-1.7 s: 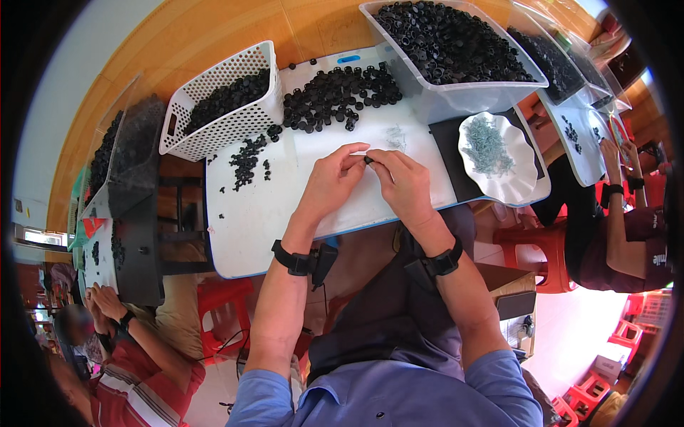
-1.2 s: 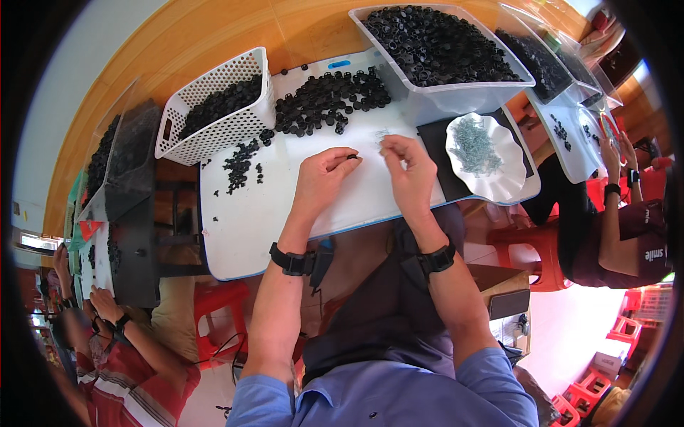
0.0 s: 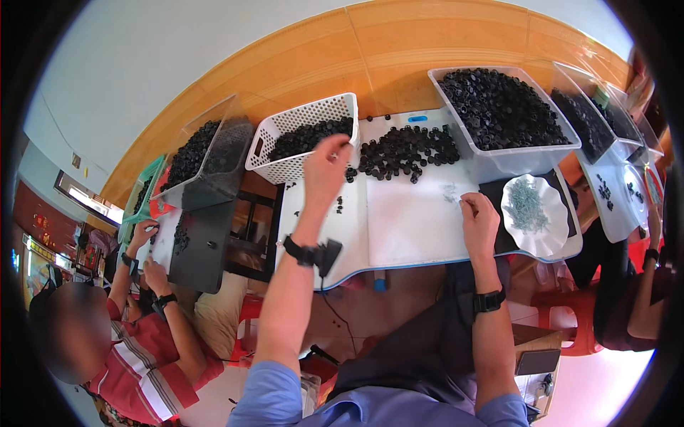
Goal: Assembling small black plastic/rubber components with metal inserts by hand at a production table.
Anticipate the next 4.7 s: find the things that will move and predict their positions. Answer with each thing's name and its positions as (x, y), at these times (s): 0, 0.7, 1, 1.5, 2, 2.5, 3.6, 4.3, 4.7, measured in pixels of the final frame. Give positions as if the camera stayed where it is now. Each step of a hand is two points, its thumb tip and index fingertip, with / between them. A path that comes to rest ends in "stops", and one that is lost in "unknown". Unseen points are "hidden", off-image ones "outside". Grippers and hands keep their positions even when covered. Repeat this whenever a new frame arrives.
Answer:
black round plastic cap: hidden (409, 171) (408, 180) (411, 182) (407, 181) stops
small black plastic insert: hidden hidden hidden hidden hidden hidden (421, 199) (437, 219) (434, 210)
left hand: (351, 152)/(345, 139) (412, 180)/(402, 174) (406, 186)/(402, 176) (408, 188)/(405, 179) (406, 187)/(402, 176) (405, 193)/(405, 183) (419, 205)/(419, 197) (433, 224)/(440, 207) (434, 218)/(433, 209)
right hand: (467, 203)/(466, 198) (461, 199)/(461, 194) (461, 200)/(461, 195) (460, 200)/(460, 196) (461, 200)/(460, 195) (461, 200)/(461, 196) (452, 206)/(452, 198) stops

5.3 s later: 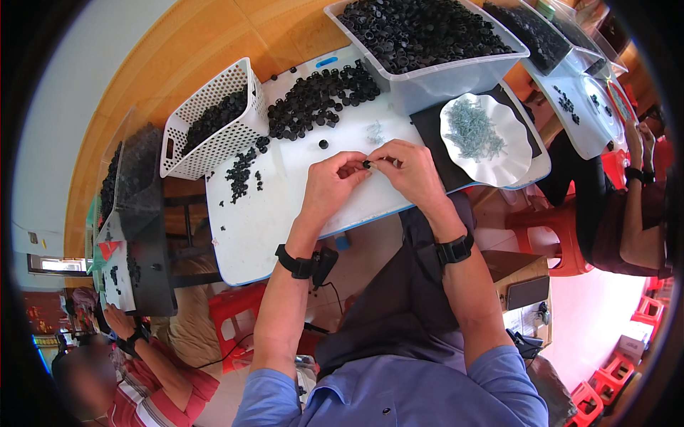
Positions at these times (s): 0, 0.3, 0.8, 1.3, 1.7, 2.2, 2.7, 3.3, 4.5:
black round plastic cap: (323, 144) (323, 144) (323, 144) (323, 144) (323, 144) (323, 144) (323, 144) (323, 144) (365, 159)
small black plastic insert: (367, 164) (369, 163) (368, 162) (368, 163) (367, 162) (367, 162) (367, 158) (377, 155) (373, 159)
left hand: (366, 173)/(363, 159) (367, 170)/(365, 158) (369, 170)/(366, 157) (370, 169)/(367, 156) (369, 170)/(368, 157) (369, 169)/(364, 158) (367, 165)/(361, 153) (346, 156)/(334, 139) (370, 167)/(364, 151)

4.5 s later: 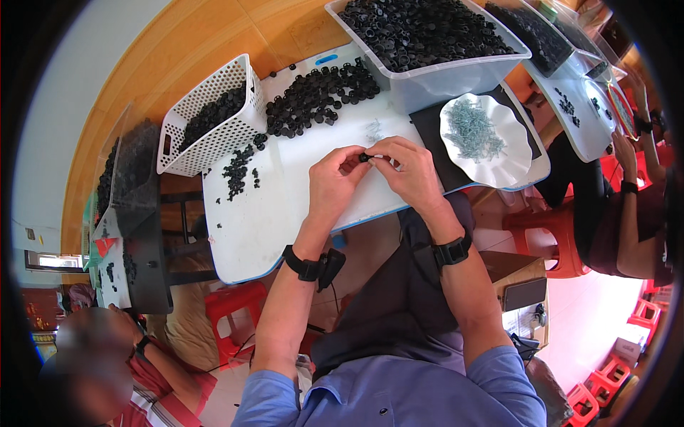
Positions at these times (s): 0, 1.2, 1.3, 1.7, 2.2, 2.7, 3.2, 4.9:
left hand: (368, 165)/(362, 149) (369, 164)/(361, 150) (369, 165)/(361, 150) (369, 165)/(362, 151) (365, 168)/(361, 153) (366, 168)/(362, 153) (365, 164)/(366, 152) (281, 124)/(274, 107)
right hand: (374, 159)/(371, 151) (381, 156)/(377, 150) (381, 157)/(377, 151) (377, 158)/(374, 151) (377, 160)/(373, 156) (377, 161)/(370, 158) (371, 163)/(367, 154) (389, 147)/(393, 143)

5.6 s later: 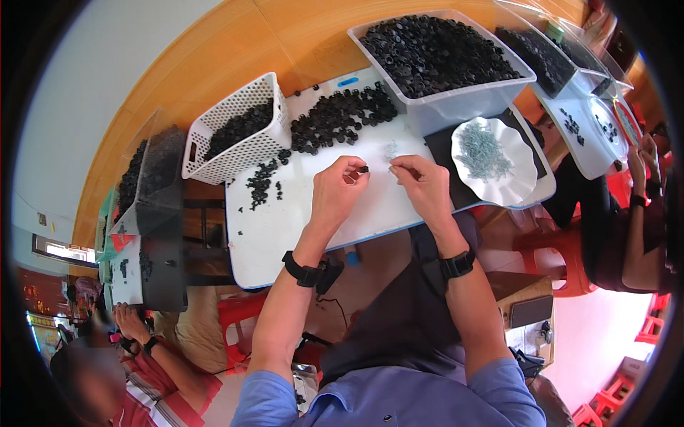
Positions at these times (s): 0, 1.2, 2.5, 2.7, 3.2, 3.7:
small black plastic insert: (363, 170) (384, 178) (381, 173) (380, 170) (384, 173) (387, 169)
left hand: (365, 176)/(361, 166) (385, 184)/(382, 173) (381, 181)/(378, 170) (379, 177)/(376, 168) (383, 179)/(379, 171) (350, 147)/(341, 138)

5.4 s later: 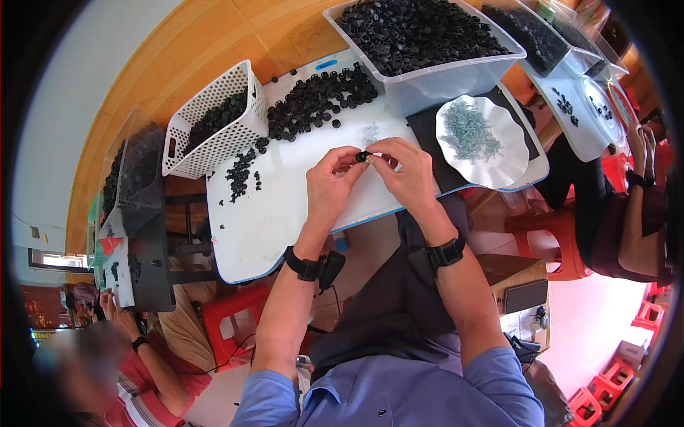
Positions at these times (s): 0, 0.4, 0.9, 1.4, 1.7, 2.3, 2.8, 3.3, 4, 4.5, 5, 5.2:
black round plastic cap: (361, 157) (362, 153) (363, 153) (367, 155) (366, 155) (364, 157) (364, 157) (365, 156) (363, 154) (362, 153) (350, 148) (350, 145)
left hand: (363, 165)/(356, 150) (365, 162)/(360, 145) (364, 161)/(359, 146) (370, 163)/(363, 147) (369, 164)/(364, 150) (366, 164)/(366, 151) (365, 165)/(365, 151) (366, 165)/(367, 151) (367, 160)/(368, 151) (365, 159)/(364, 151) (355, 154)/(352, 143) (355, 152)/(352, 141)
right hand: (373, 156)/(371, 147) (371, 154)/(369, 148) (374, 154)/(371, 149) (377, 154)/(374, 148) (377, 154)/(372, 149) (375, 156)/(370, 153) (377, 157)/(371, 154) (379, 160)/(371, 155) (376, 157)/(370, 144) (394, 142)/(395, 131) (391, 141)/(388, 133) (390, 138)/(387, 132)

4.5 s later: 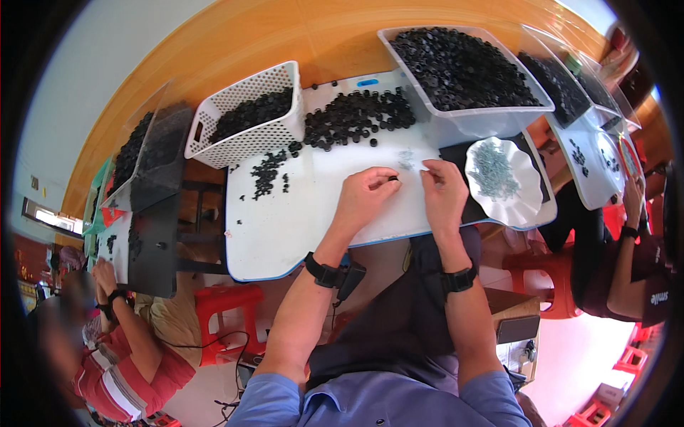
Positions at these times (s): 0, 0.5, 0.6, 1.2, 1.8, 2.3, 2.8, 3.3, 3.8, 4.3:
black round plastic cap: (393, 178) (384, 171) (385, 169) (306, 134) hidden hidden hidden hidden hidden hidden
small black plastic insert: hidden hidden hidden hidden (332, 143) (353, 160) (386, 171) (390, 174) stops
left hand: (396, 185)/(394, 177) (387, 178)/(386, 167) (388, 177)/(386, 166) (308, 141)/(302, 132) (336, 150)/(334, 140) (352, 167)/(350, 156) (389, 178)/(387, 165) (391, 181)/(390, 168) stops
right hand: (425, 173)/(428, 163) (421, 172)/(419, 164) (421, 169)/(419, 163) (422, 169)/(423, 166) (417, 167)/(418, 165) (416, 168)/(417, 164) (404, 177)/(404, 173) stops

